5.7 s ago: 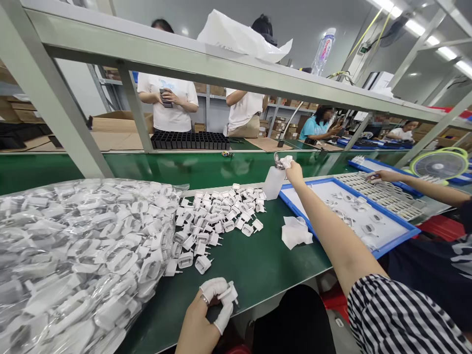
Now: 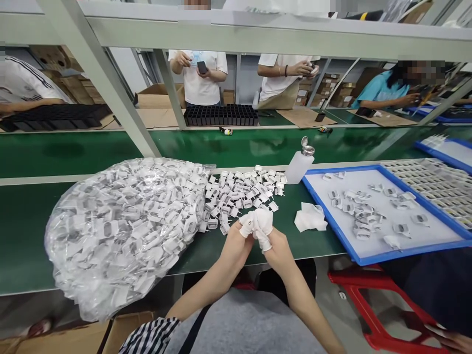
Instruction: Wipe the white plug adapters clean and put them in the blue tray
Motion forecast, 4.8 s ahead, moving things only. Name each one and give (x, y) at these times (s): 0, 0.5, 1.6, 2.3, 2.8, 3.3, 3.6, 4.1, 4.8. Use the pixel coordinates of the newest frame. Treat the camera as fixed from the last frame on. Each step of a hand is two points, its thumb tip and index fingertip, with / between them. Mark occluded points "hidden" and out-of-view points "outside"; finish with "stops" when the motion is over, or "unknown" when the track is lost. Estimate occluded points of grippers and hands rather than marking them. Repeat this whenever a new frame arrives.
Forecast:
white wiping cloth: (261, 226) (270, 236) (271, 257) (274, 245) (273, 260) (287, 242) (277, 254) (281, 257) (277, 245)
white plug adapter: (249, 224) (255, 230) (263, 264) (259, 247) (265, 264) (265, 246) (260, 249) (262, 249) (263, 238)
left hand: (258, 218)/(259, 219) (262, 224)/(262, 228) (263, 257)/(270, 264) (262, 240)/(274, 236) (265, 253)/(269, 259) (265, 253)/(264, 238) (260, 243)/(258, 246) (262, 251)/(262, 249) (264, 241)/(260, 236)
right hand: (256, 234)/(243, 225) (265, 237)/(255, 250) (275, 262)/(270, 283) (274, 246)/(262, 252) (265, 256)/(259, 270) (281, 246)/(268, 236) (268, 259)/(263, 269) (275, 258)/(264, 262) (268, 250)/(258, 236)

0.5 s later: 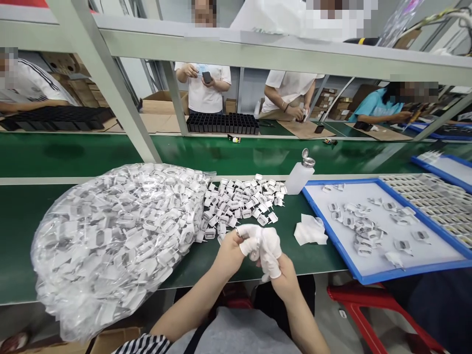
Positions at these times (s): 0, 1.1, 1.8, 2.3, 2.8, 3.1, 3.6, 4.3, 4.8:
white wiping cloth: (269, 250) (270, 273) (274, 260) (272, 277) (287, 258) (276, 270) (280, 274) (277, 259) (270, 258)
white plug adapter: (254, 243) (261, 281) (258, 263) (264, 281) (264, 261) (259, 264) (261, 265) (262, 251) (258, 257)
left hand: (261, 238)/(261, 241) (261, 273)/(269, 280) (262, 255)/(274, 250) (264, 269)/(268, 275) (264, 269)/(263, 253) (259, 258)/(256, 261) (261, 268)/(261, 264) (263, 256)/(259, 249) (260, 253)/(262, 247)
right hand: (264, 251)/(253, 264) (274, 280)/(269, 303) (273, 261)/(260, 267) (264, 273)/(256, 287) (280, 261)/(267, 250) (267, 276)/(261, 286) (274, 275)/(262, 278) (267, 265)/(256, 249) (265, 259)/(254, 238)

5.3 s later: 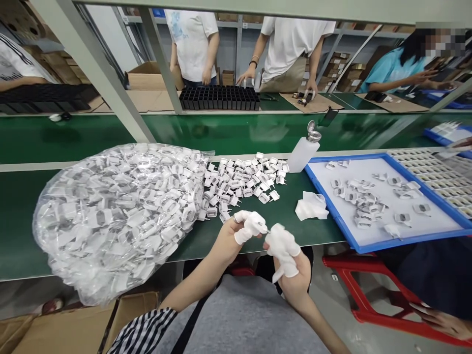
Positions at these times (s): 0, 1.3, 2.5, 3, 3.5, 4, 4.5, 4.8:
white wiping cloth: (282, 248) (386, 183) (262, 237) (260, 223) (262, 224) (263, 228) (280, 243) (274, 243)
white plug adapter: (224, 216) (227, 215) (256, 227) (242, 211) hidden hidden hidden hidden
white plug adapter: (234, 201) (234, 201) (234, 201) (230, 206) (252, 211) (258, 216) (261, 222) (262, 225)
left hand: (257, 227)/(256, 226) (229, 217)/(228, 216) (255, 228)/(257, 221) (228, 211)/(231, 210) (253, 218)/(248, 205) (259, 227)/(256, 211) (263, 233)/(257, 215) (265, 239)/(258, 219)
right hand: (275, 244)/(267, 238) (373, 178)/(372, 177) (260, 231)/(253, 232) (257, 221)/(250, 211) (258, 229)/(260, 208) (266, 234)/(251, 217) (276, 247)/(262, 231) (273, 247)/(261, 230)

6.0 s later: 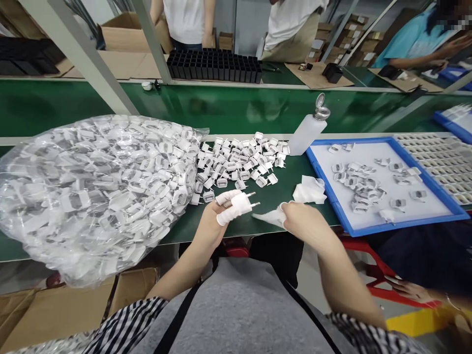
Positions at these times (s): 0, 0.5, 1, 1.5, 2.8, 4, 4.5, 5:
white wiping cloth: (271, 216) (277, 211) (277, 218) (266, 214) (273, 224) (263, 214) (274, 211) (260, 211)
white plug adapter: (242, 204) (248, 201) (251, 203) (255, 213) (256, 214) (250, 211) (254, 210) (250, 211)
left hand: (241, 207)/(239, 192) (251, 204)/(249, 191) (254, 210)/(247, 192) (265, 229)/(257, 203) (258, 220)/(257, 201) (259, 225)/(254, 203) (257, 220)/(249, 199) (260, 223)/(248, 205)
right hand: (290, 218)/(279, 219) (278, 215)/(283, 219) (271, 215)/(269, 216) (256, 210)/(254, 201) (269, 224)/(255, 220) (250, 211)/(252, 205) (278, 196)/(254, 202) (247, 208)/(245, 200)

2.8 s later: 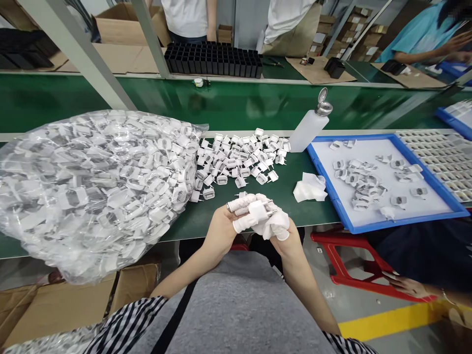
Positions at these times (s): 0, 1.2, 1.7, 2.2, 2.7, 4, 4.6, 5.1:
white wiping cloth: (274, 222) (264, 212) (275, 208) (261, 209) (263, 212) (271, 213) (278, 212) (273, 213)
white plug adapter: (257, 211) (252, 209) (255, 208) (250, 209) (251, 210) (255, 208) (127, 223) hidden
left hand: (259, 218)/(258, 198) (260, 223)/(255, 200) (258, 218)/(250, 197) (261, 221)/(249, 202) (262, 221)/(253, 203) (256, 214)/(253, 200) (123, 222)/(115, 213) outside
right hand: (270, 222)/(256, 218) (251, 208)/(253, 202) (279, 193)/(255, 200) (248, 205)/(245, 198) (248, 214)/(245, 205) (272, 190)/(248, 194) (275, 199)/(272, 206) (269, 203)/(266, 205)

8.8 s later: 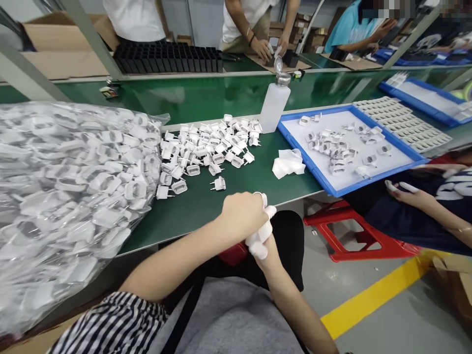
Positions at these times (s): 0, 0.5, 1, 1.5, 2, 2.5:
white wiping cloth: (261, 228) (261, 232) (265, 199) (301, 70) (284, 78) (287, 77)
left hand: (263, 209)/(256, 211) (263, 247)/(268, 229) (256, 203)/(265, 206) (212, 205)/(218, 199) (209, 199)/(215, 195) (211, 189)/(211, 191)
right hand: (250, 241)/(242, 230) (269, 237)/(252, 210) (268, 187)/(254, 180) (288, 65)/(288, 65) (271, 75)/(275, 74) (280, 77)/(277, 73)

